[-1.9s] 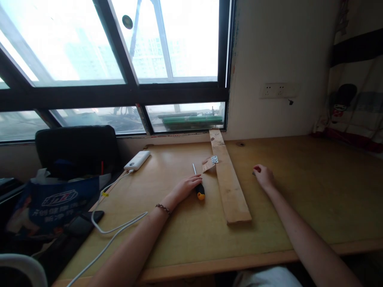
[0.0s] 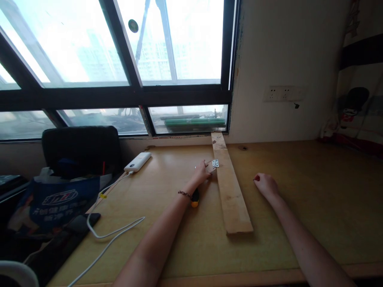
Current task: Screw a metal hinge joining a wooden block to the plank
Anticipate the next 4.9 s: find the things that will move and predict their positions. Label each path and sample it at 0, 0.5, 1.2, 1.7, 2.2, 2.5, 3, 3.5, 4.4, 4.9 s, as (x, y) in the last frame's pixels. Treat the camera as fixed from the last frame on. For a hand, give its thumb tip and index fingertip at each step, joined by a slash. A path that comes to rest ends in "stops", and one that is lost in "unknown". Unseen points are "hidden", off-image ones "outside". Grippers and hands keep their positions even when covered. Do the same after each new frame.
small metal screw: hidden hidden (256, 180) (256, 180) (256, 180) (256, 180) (256, 180) (254, 176) (251, 170) (219, 161)
right hand: (256, 180)/(255, 181) (254, 178)/(252, 178) (218, 161)/(218, 160) (216, 164)/(215, 163) (215, 165)/(215, 165) (215, 166)/(215, 166) (215, 167)/(215, 166) (251, 173)/(254, 174) (250, 171)/(251, 171) (218, 160)/(219, 160)

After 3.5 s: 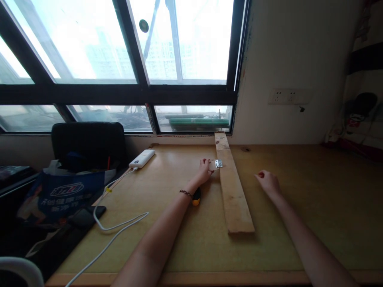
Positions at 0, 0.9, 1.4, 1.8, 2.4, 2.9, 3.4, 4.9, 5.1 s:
black and yellow screwdriver: (196, 197) (196, 197) (196, 197) (196, 197) (196, 197) (196, 197) (196, 197) (194, 169) (188, 139)
small metal screw: (257, 177) (254, 171) (222, 160) (220, 161) hidden hidden hidden hidden hidden
left hand: (213, 171)/(211, 160) (212, 171)/(211, 159) (212, 171)/(211, 159) (212, 171)/(211, 159) (213, 170)/(210, 159) (212, 170)/(210, 159) (210, 172)/(210, 158) (192, 175)/(197, 169) (194, 147)/(194, 146)
right hand: (254, 174)/(256, 175) (253, 172)/(254, 171) (222, 160)/(223, 159) (221, 163)/(221, 163) (217, 168)/(219, 156) (213, 170)/(216, 156) stops

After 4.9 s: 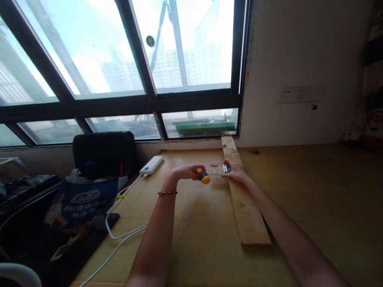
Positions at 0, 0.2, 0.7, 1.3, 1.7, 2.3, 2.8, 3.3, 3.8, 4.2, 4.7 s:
black and yellow screwdriver: (202, 175) (195, 146) (191, 141) (206, 146) (208, 146) (211, 146) (213, 146) (219, 146) (222, 146) (223, 148) (220, 145)
left hand: (200, 181)/(206, 175) (201, 154)/(201, 152) (207, 137)/(206, 144) (218, 149)/(214, 152) (219, 150)/(215, 153) (223, 152)/(219, 153) (225, 150)/(220, 154) (229, 154)/(223, 149) (230, 156)/(227, 150) (233, 151)/(224, 154) (227, 152)/(223, 147)

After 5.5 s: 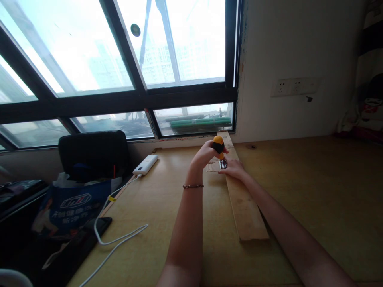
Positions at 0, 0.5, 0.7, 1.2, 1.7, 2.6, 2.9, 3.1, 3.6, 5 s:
black and yellow screwdriver: (219, 148) (208, 142) (206, 142) (209, 139) (209, 140) (216, 141) (217, 141) (217, 141) (221, 142) (218, 140)
left hand: (221, 155)/(225, 149) (211, 148)/(213, 142) (211, 147)/(211, 142) (213, 145)/(214, 138) (213, 145)/(213, 139) (219, 147)/(220, 140) (219, 147)/(220, 141) (219, 147)/(221, 141) (224, 148)/(225, 141) (227, 145)/(219, 141)
right hand: (219, 172)/(222, 160) (219, 172)/(221, 161) (219, 172)/(221, 161) (218, 173)/(221, 161) (219, 174)/(220, 160) (226, 168)/(226, 154) stops

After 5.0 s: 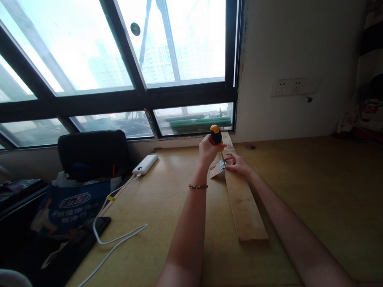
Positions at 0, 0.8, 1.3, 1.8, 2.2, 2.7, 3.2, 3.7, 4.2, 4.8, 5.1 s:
black and yellow screwdriver: (218, 140) (225, 141) (226, 142) (228, 140) (226, 134) (212, 132) (219, 143) (224, 202) (235, 192) (274, 178) (277, 179)
left hand: (226, 145)/(218, 141) (230, 149)/(228, 142) (233, 149)/(225, 145) (231, 148)/(230, 139) (231, 141)/(228, 131) (218, 136)/(212, 125) (219, 153)/(218, 139) (220, 205)/(228, 202) (219, 199)/(224, 191) (213, 196)/(204, 206) (212, 197)/(205, 208)
right hand: (226, 167)/(226, 155) (226, 167)/(225, 155) (226, 168)/(225, 156) (226, 167)/(225, 157) (225, 168)/(225, 156) (225, 168)/(225, 157) (233, 160)/(233, 159) (230, 214)/(227, 200) (238, 206)/(237, 191) (274, 184)/(276, 181) (278, 186)/(282, 185)

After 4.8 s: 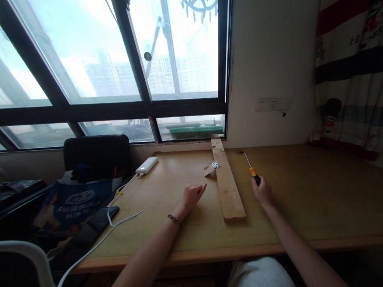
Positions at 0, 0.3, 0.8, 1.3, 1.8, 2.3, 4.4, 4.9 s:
black and yellow screwdriver: (254, 174) (257, 176) (257, 178) (257, 179) (256, 180) (255, 179) (258, 183) (258, 183)
right hand: (254, 178)/(256, 177) (257, 181)/(261, 181) stops

